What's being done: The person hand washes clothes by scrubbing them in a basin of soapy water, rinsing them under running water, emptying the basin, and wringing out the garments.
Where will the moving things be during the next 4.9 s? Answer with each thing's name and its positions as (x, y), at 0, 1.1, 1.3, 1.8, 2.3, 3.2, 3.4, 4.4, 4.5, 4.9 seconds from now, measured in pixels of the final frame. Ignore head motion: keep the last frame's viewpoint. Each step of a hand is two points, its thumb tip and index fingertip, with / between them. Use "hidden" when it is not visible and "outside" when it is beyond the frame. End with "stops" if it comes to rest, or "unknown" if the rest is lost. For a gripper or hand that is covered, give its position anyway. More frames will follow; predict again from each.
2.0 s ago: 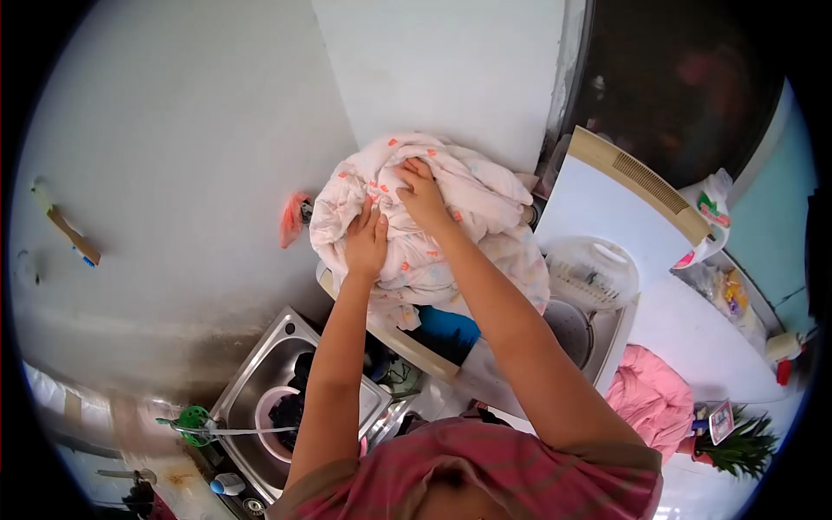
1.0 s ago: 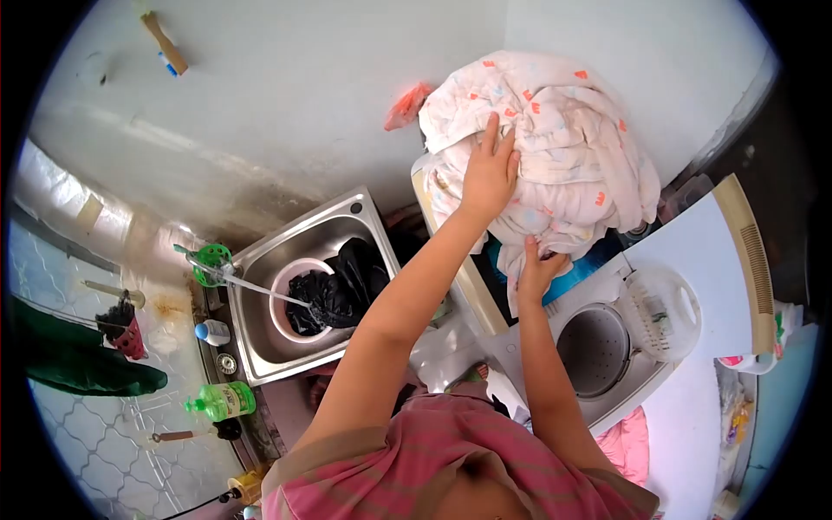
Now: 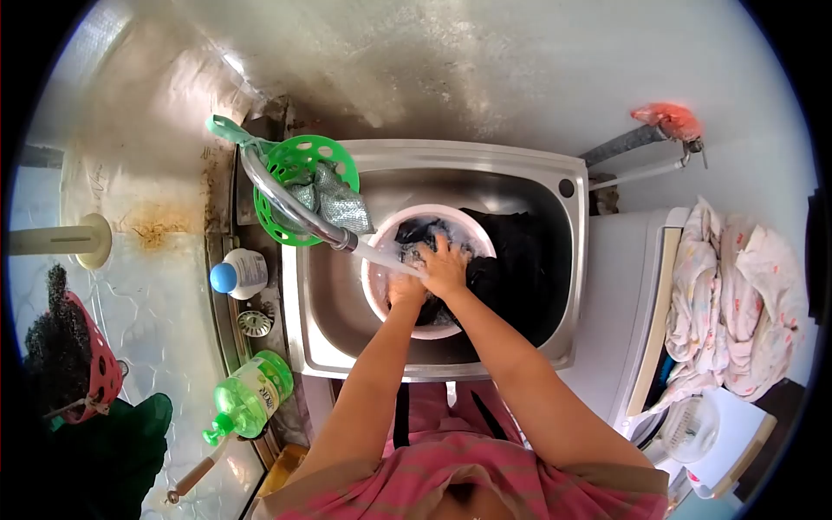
small black garment: (426, 263) (431, 271) (427, 274) (429, 268) (436, 295) (431, 262) (439, 291) (431, 275) (432, 286) (429, 286)
left hand: (421, 289)/(415, 266) (431, 292)/(419, 282) (435, 287)/(422, 279) (405, 275)/(406, 275) (432, 292)/(423, 282) (421, 276)/(407, 263) (432, 291)/(423, 284) (427, 290)/(417, 275) (432, 294)/(421, 280) (398, 245)/(394, 246)
right hand: (418, 266)/(422, 248) (428, 274)/(423, 254) (423, 258)/(430, 243) (438, 285)/(451, 276) (428, 269)/(431, 261) (439, 275)/(436, 257) (432, 277)/(429, 267) (431, 283)/(422, 266) (431, 279)/(425, 265) (424, 266)/(423, 246)

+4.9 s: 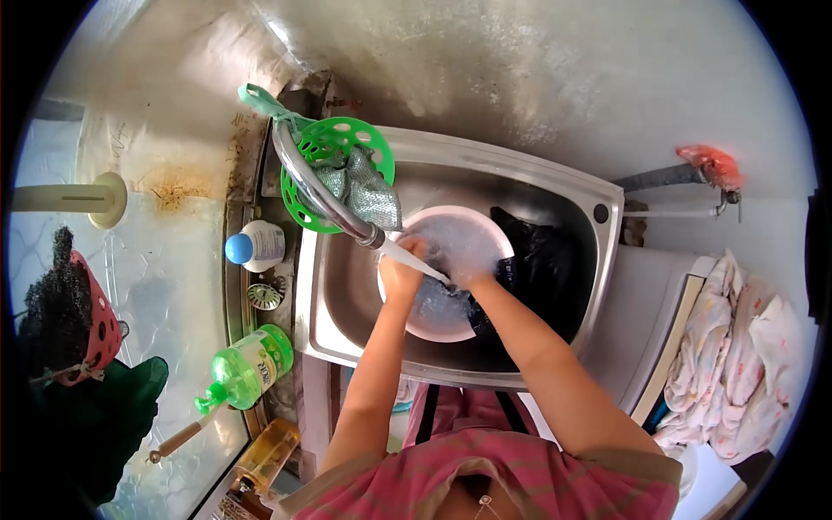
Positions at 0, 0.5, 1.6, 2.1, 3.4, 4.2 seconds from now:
small black garment: (446, 289) (465, 284) (449, 296) (383, 257) (672, 440) (657, 445)
black shorts with purple patch: (538, 273) (538, 273) (538, 273) (528, 287) (590, 329) (550, 293)
left hand: (423, 244)/(419, 244) (342, 199)/(328, 185) (443, 289)/(451, 270) (366, 239)/(357, 234) (582, 390)/(589, 373) (509, 308)/(506, 300)
right hand: (444, 266)/(447, 246) (463, 289)/(476, 271) (462, 267)/(440, 271) (512, 307)/(543, 269) (640, 452)/(672, 444) (539, 360)/(572, 314)

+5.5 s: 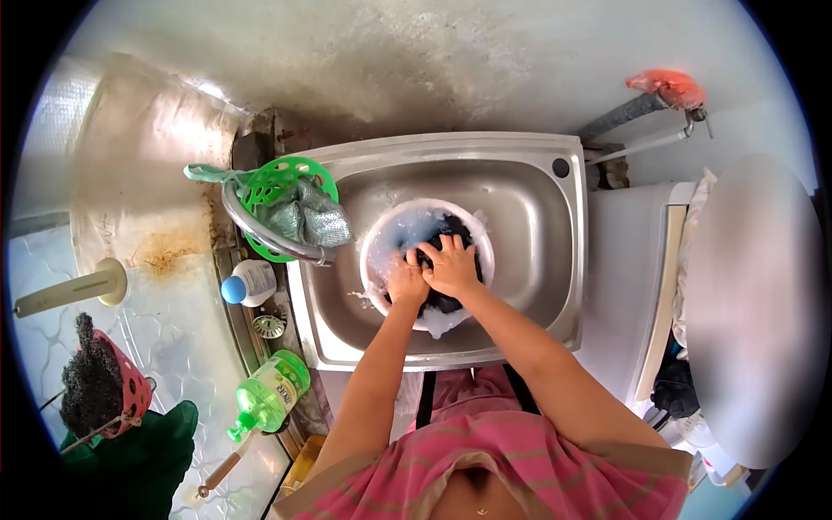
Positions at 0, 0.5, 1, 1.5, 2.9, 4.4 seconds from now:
black shorts with purple patch: (445, 264) (432, 278) (430, 274) (442, 268) (445, 283) (441, 282)
left hand: (426, 267)/(410, 250) (418, 244)/(406, 240) (397, 275)/(384, 268) (419, 249)/(413, 250) (426, 259)/(417, 260) (422, 247)/(405, 241)
right hand: (430, 268)/(422, 245) (433, 263)/(432, 251) (446, 330)/(431, 328) (428, 254)/(433, 241) (435, 258)/(438, 250) (430, 244)/(430, 231)

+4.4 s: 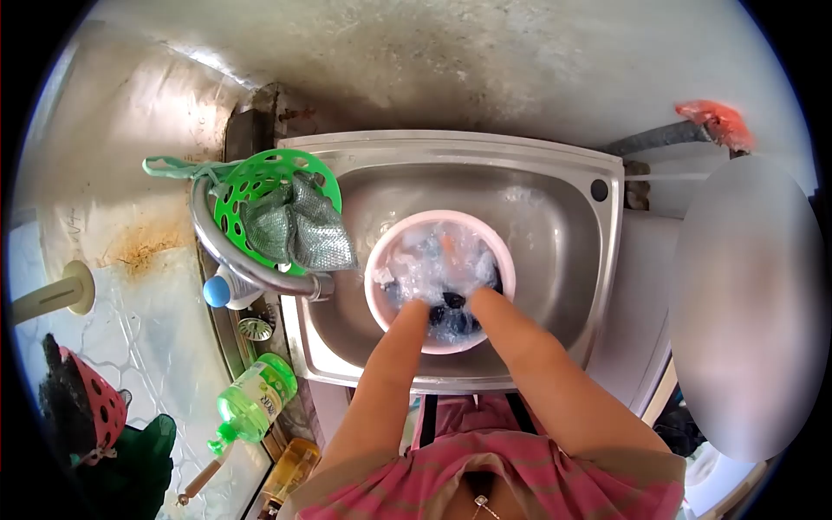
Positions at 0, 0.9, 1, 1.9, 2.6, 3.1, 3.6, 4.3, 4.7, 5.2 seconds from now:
black shorts with purple patch: (450, 299) (433, 296) (433, 281) (431, 282) (435, 280) (437, 272) (431, 267) (417, 316) (406, 354) (439, 312)
left hand: (432, 257)/(414, 248) (397, 355)/(383, 337) (429, 336)/(415, 311) (413, 309)/(395, 276) (433, 312)/(416, 292) (429, 280)/(423, 273) (415, 302)/(405, 282) (401, 390)/(397, 359) (338, 491)/(358, 441) (405, 343)/(429, 360)
right hand: (441, 253)/(442, 238) (489, 336)/(477, 300) (468, 317)/(460, 295) (467, 287)/(451, 275) (450, 308)/(447, 282) (443, 279)/(440, 265) (466, 308)/(465, 290) (490, 451)/(536, 364) (471, 343)/(477, 320) (417, 438)/(414, 446)

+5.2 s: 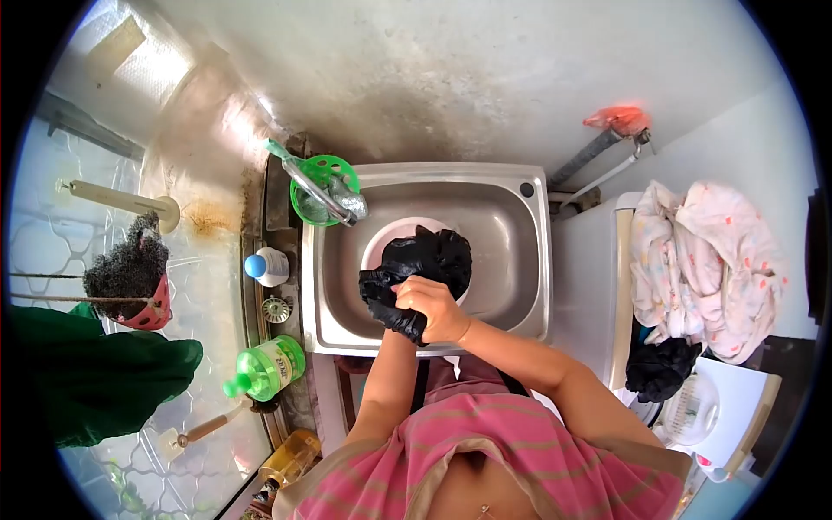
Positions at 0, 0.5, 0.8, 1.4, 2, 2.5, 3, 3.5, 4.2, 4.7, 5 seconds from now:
pink plastic basin: (413, 268) (413, 268) (413, 268) (417, 271) (437, 249) (442, 243) (430, 270) stops
black shorts with purple patch: (419, 273) (435, 261) (466, 283) (349, 297) (323, 316) (348, 320) (432, 276) (432, 276) (441, 270) (477, 293) (454, 276)
left hand: (395, 247)/(408, 243) (427, 262)/(428, 240) (457, 289)/(457, 274) (315, 301)/(328, 280) (281, 328)/(293, 306) (307, 326)/(321, 304) (338, 242)/(326, 235) (319, 216)/(315, 228) (458, 288)/(453, 286) (437, 296)/(426, 279) (410, 284)/(401, 253)
right hand: (405, 314)/(402, 307) (465, 235)/(458, 232) (435, 257)/(440, 255) (454, 286)/(465, 278) (488, 264)/(478, 239) (480, 279)/(482, 270) (464, 304)/(468, 297) (464, 311)/(478, 292) (486, 303)/(501, 275) (484, 302)/(476, 263) (468, 274)/(470, 244)

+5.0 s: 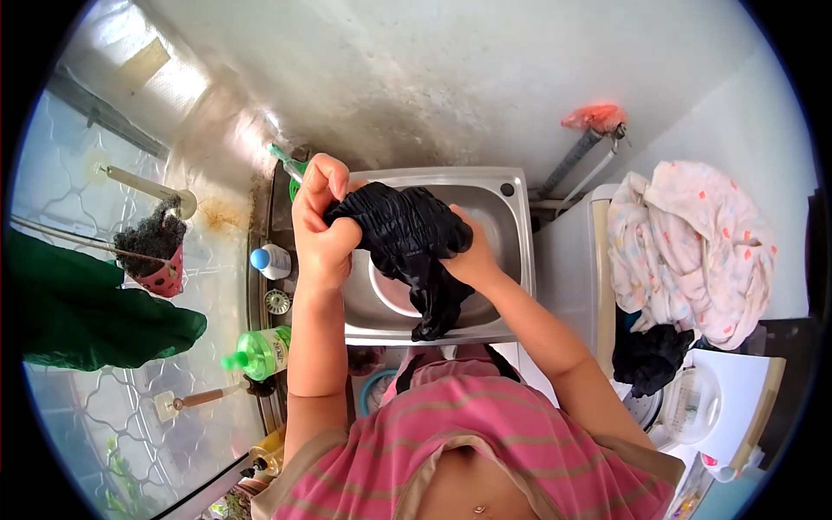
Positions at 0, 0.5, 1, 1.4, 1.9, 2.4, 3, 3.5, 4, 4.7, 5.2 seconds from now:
black shorts with purple patch: (410, 243) (372, 208) (432, 287) (424, 289) (403, 293) (355, 263) (403, 270) (408, 276) (418, 284) (420, 290) (422, 268)
left hand: (348, 221)/(338, 194) (235, 239)/(218, 189) (386, 313)/(393, 299) (373, 322)/(375, 313) (344, 316)/(338, 311) (245, 270)/(211, 261) (377, 294)/(370, 289) (383, 270)/(380, 262) (417, 264)/(405, 249) (407, 249)/(399, 249) (380, 251)/(378, 252)
right hand: (429, 248)/(430, 221) (434, 181)/(451, 145) (477, 304)/(465, 285) (490, 316)/(481, 298) (459, 292)/(457, 284) (508, 204)/(494, 181) (452, 254)/(448, 240) (441, 262)/(437, 255) (420, 264)/(414, 243) (420, 257)/(420, 241) (422, 297)/(407, 275)

